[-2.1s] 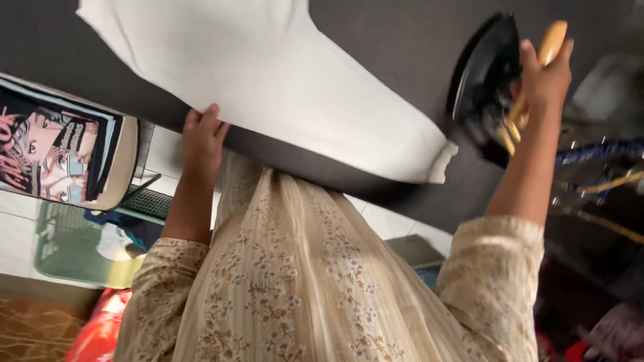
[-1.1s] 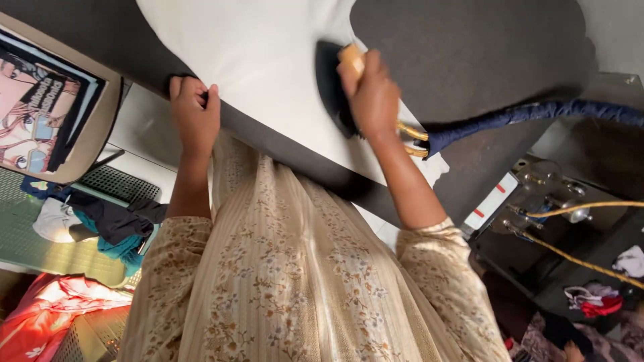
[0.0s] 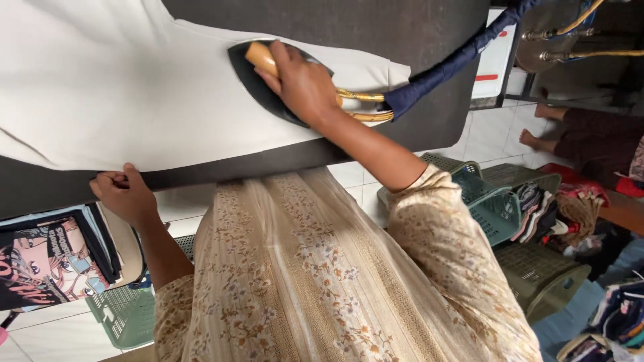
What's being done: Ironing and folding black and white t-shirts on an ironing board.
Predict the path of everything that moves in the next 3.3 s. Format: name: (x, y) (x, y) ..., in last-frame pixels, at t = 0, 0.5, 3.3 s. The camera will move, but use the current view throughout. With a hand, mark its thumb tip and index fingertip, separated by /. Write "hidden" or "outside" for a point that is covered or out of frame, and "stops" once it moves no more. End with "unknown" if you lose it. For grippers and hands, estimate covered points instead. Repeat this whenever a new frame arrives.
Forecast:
black steam iron with wooden handle: (280, 82) (404, 20) (439, 16)
white long-sleeved shirt: (126, 85) (156, 105) (143, 82)
left hand: (129, 166)/(126, 179) (155, 181)/(145, 173) outside
right hand: (267, 71)/(285, 52) outside (199, 224)/(169, 202)

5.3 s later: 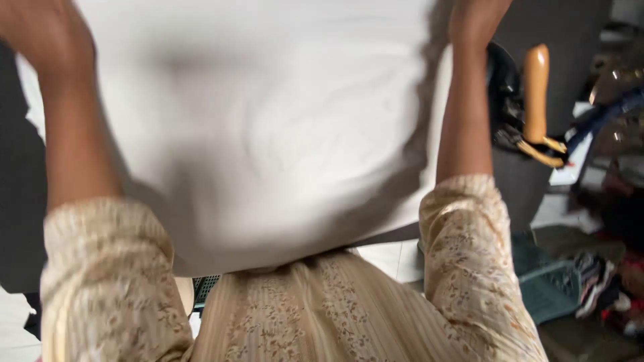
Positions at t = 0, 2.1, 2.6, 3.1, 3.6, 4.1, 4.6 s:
black steam iron with wooden handle: (515, 101) (91, 125) (212, 160) (166, 89) (378, 54) (253, 152) (355, 149)
white long-sleeved shirt: (267, 121) (198, 190) (197, 153) (238, 175) (204, 160) (226, 154) (223, 169)
right hand: outside/(468, 4) (32, 146)/(28, 118) (137, 177)/(148, 154) (111, 85)/(135, 64) (373, 19)/(402, 24) (237, 155)/(257, 136) (352, 145)/(368, 144)

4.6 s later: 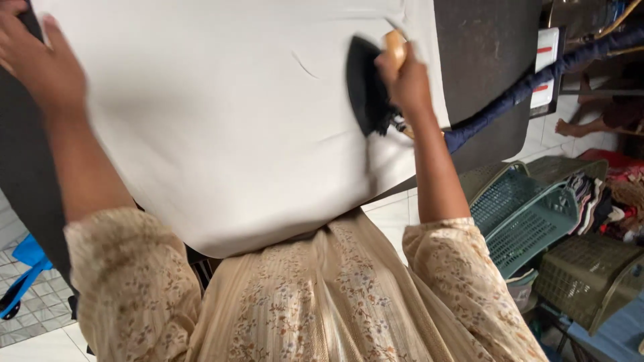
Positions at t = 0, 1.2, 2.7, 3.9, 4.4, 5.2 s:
black steam iron with wooden handle: (377, 85) (293, 116) (195, 204) (484, 80) (466, 97) (466, 97)
white long-sleeved shirt: (252, 106) (252, 106) (322, 96) (269, 145) (261, 156) (268, 93)
left hand: (49, 31)/(44, 25) (135, 151)/(102, 132) (243, 230)/(247, 219) (249, 306)/(247, 297) (178, 357)/(171, 336) (115, 217)/(108, 219)
right hand: (386, 53)/(400, 55) (291, 101)/(314, 71) (183, 218)/(167, 201) (478, 53)/(507, 43) (423, 160)/(418, 152) (405, 83)/(405, 89)

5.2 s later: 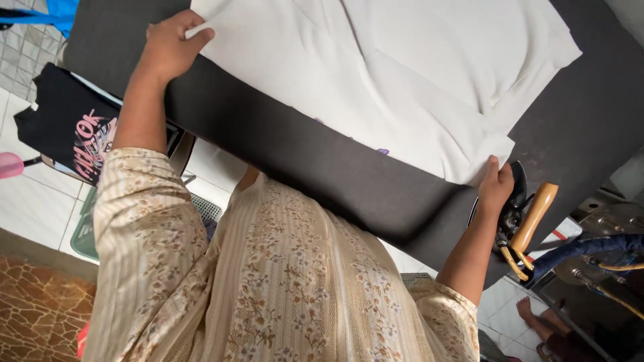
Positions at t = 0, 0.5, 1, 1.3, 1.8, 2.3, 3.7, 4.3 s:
black steam iron with wooden handle: (517, 216) (517, 216) (517, 216) (517, 216) (517, 216) (517, 187) (262, 91) (424, 184)
white long-sleeved shirt: (387, 70) (355, 94) (340, 75) (331, 67) (326, 70) (326, 70) (364, 92) (342, 93)
left hand: (207, 40)/(197, 35) (177, 100)/(165, 93) (192, 69)/(183, 70) (185, 69)/(177, 72) (244, 90)/(243, 67) (186, 79)/(178, 52) (202, 90)/(189, 81) (229, 77)/(236, 51)
right hand: (494, 160)/(487, 164) (455, 187)/(458, 197) (486, 178)/(491, 186) (459, 160)/(482, 146) (484, 166)/(500, 149) (536, 174)/(572, 185) (253, 83)/(279, 77) (424, 167)/(441, 177)

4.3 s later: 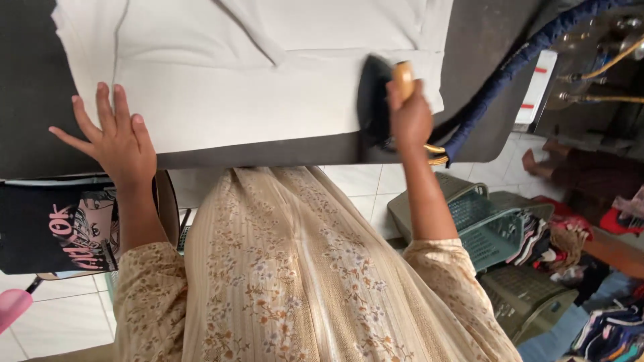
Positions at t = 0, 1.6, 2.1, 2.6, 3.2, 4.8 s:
black steam iron with wooden handle: (387, 104) (493, 79) stops
white long-sleeved shirt: (257, 60) (255, 63) (239, 63) (265, 72) (270, 57) (259, 59)
left hand: (133, 114)/(121, 83) (94, 192)/(81, 181) (118, 186)/(106, 182) (143, 135)/(120, 101) (122, 114)/(125, 96) unknown
right hand: (378, 86)/(399, 86) outside unknown

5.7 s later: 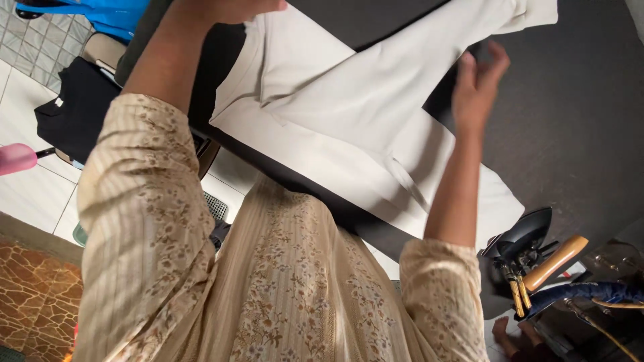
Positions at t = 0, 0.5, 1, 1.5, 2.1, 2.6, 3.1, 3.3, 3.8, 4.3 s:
black steam iron with wooden handle: (531, 253) (531, 253) (531, 253) (531, 253) (531, 253) (533, 234) (504, 215) (397, 159) (307, 30) (430, 163)
white long-sleeved shirt: (357, 126) (360, 132) (376, 142) (424, 149) (427, 148) (427, 148) (328, 128) (316, 126) (306, 119) (335, 94)
right hand: (470, 59)/(487, 49) (433, 119)/(439, 87) (330, 221)/(323, 209) (495, 243)/(511, 231) (531, 223)/(547, 215) (559, 230)/(597, 245) (524, 196)/(543, 207) (389, 145)/(413, 144) outside (430, 146)/(451, 151)

